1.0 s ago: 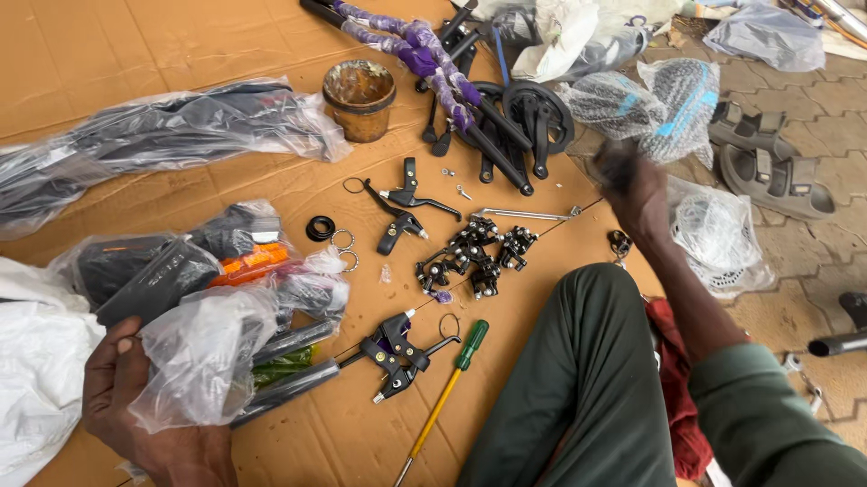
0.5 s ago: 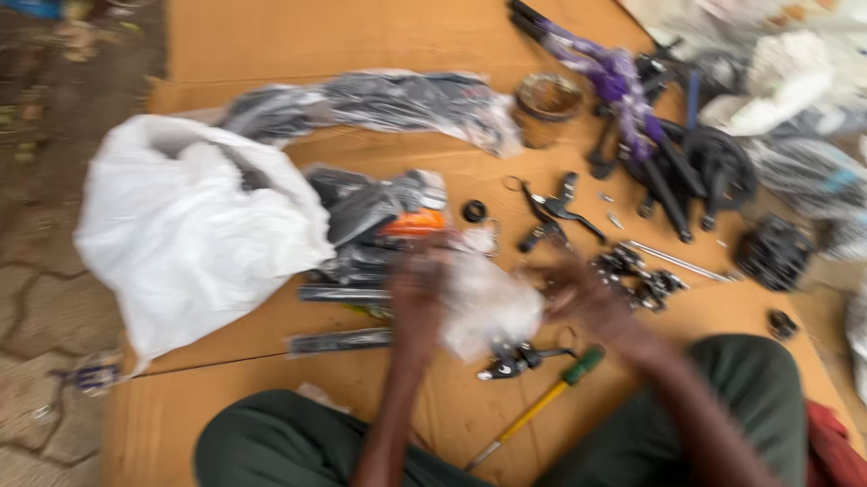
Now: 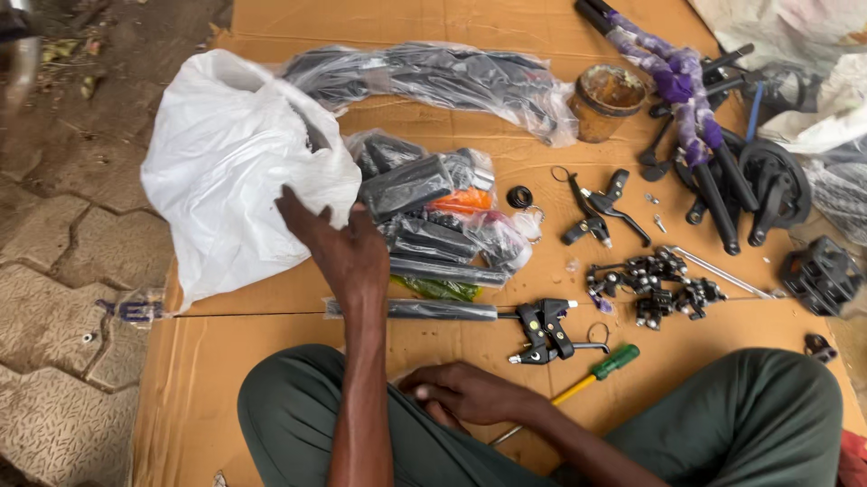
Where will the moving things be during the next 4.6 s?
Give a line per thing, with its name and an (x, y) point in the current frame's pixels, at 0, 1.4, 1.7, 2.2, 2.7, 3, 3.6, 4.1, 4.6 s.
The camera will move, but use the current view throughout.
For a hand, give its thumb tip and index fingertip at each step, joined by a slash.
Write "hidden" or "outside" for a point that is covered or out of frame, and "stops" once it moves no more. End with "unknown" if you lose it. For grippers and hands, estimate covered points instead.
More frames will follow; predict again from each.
black bicycle pedals with orange reflectors: (400, 179) (455, 197) (469, 266) (467, 243) (443, 242) (452, 238) (431, 234) (432, 233) (441, 226)
clear plastic pedal bag: (397, 173) (468, 177) (466, 256) (464, 226) (441, 228) (452, 218) (425, 214) (428, 214) (434, 191)
left hand: (361, 208)/(296, 189) (450, 195)/(424, 170) (458, 224)/(446, 234) (462, 220)/(458, 218) (434, 208)/(439, 211) (447, 206)/(450, 212) (407, 200)/(414, 211) (414, 199)/(420, 214) (446, 207)/(449, 215)
right hand: (425, 388)/(410, 389) (485, 154)/(493, 153) (487, 225)/(494, 215) (474, 221)/(475, 209) (451, 222)/(450, 214) (461, 206)/(465, 209) (429, 219)/(429, 193) (434, 209)/(440, 212) (460, 187)/(452, 173)

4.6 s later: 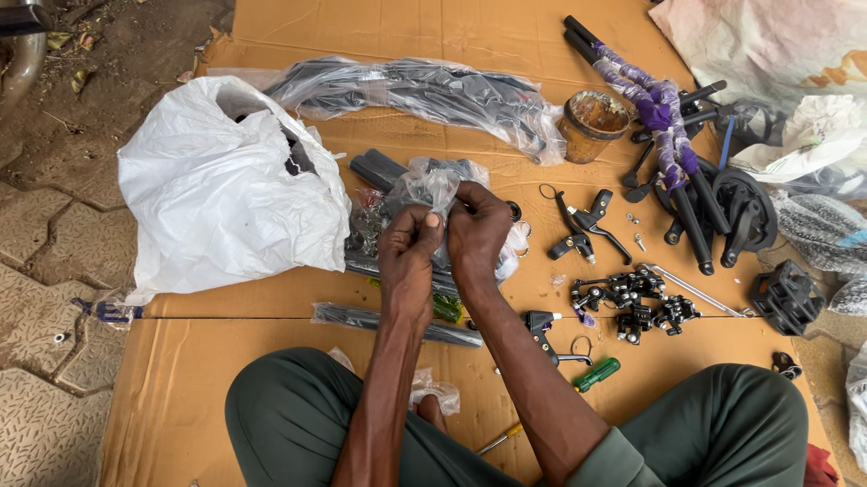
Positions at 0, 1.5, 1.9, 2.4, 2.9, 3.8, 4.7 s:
black bicycle pedals with orange reflectors: (433, 237) (447, 264) (420, 270) (443, 276) (464, 286) (575, 277) (827, 284)
clear plastic pedal bag: (428, 203) (444, 244) (421, 247) (448, 240) (458, 248) (430, 284) (447, 272)
left hand: (440, 218)/(443, 226) (426, 213)/(423, 224) (372, 215)/(372, 220) (408, 222)/(412, 228) (441, 238)/(431, 251) (385, 227)/(387, 252) (384, 227)/(387, 241)
right hand: (454, 200)/(446, 186) (458, 248)/(446, 232) (444, 305)/(453, 302) (469, 280)/(480, 258) (464, 319)/(463, 260) (608, 297)/(604, 277) (765, 287)/(850, 255)

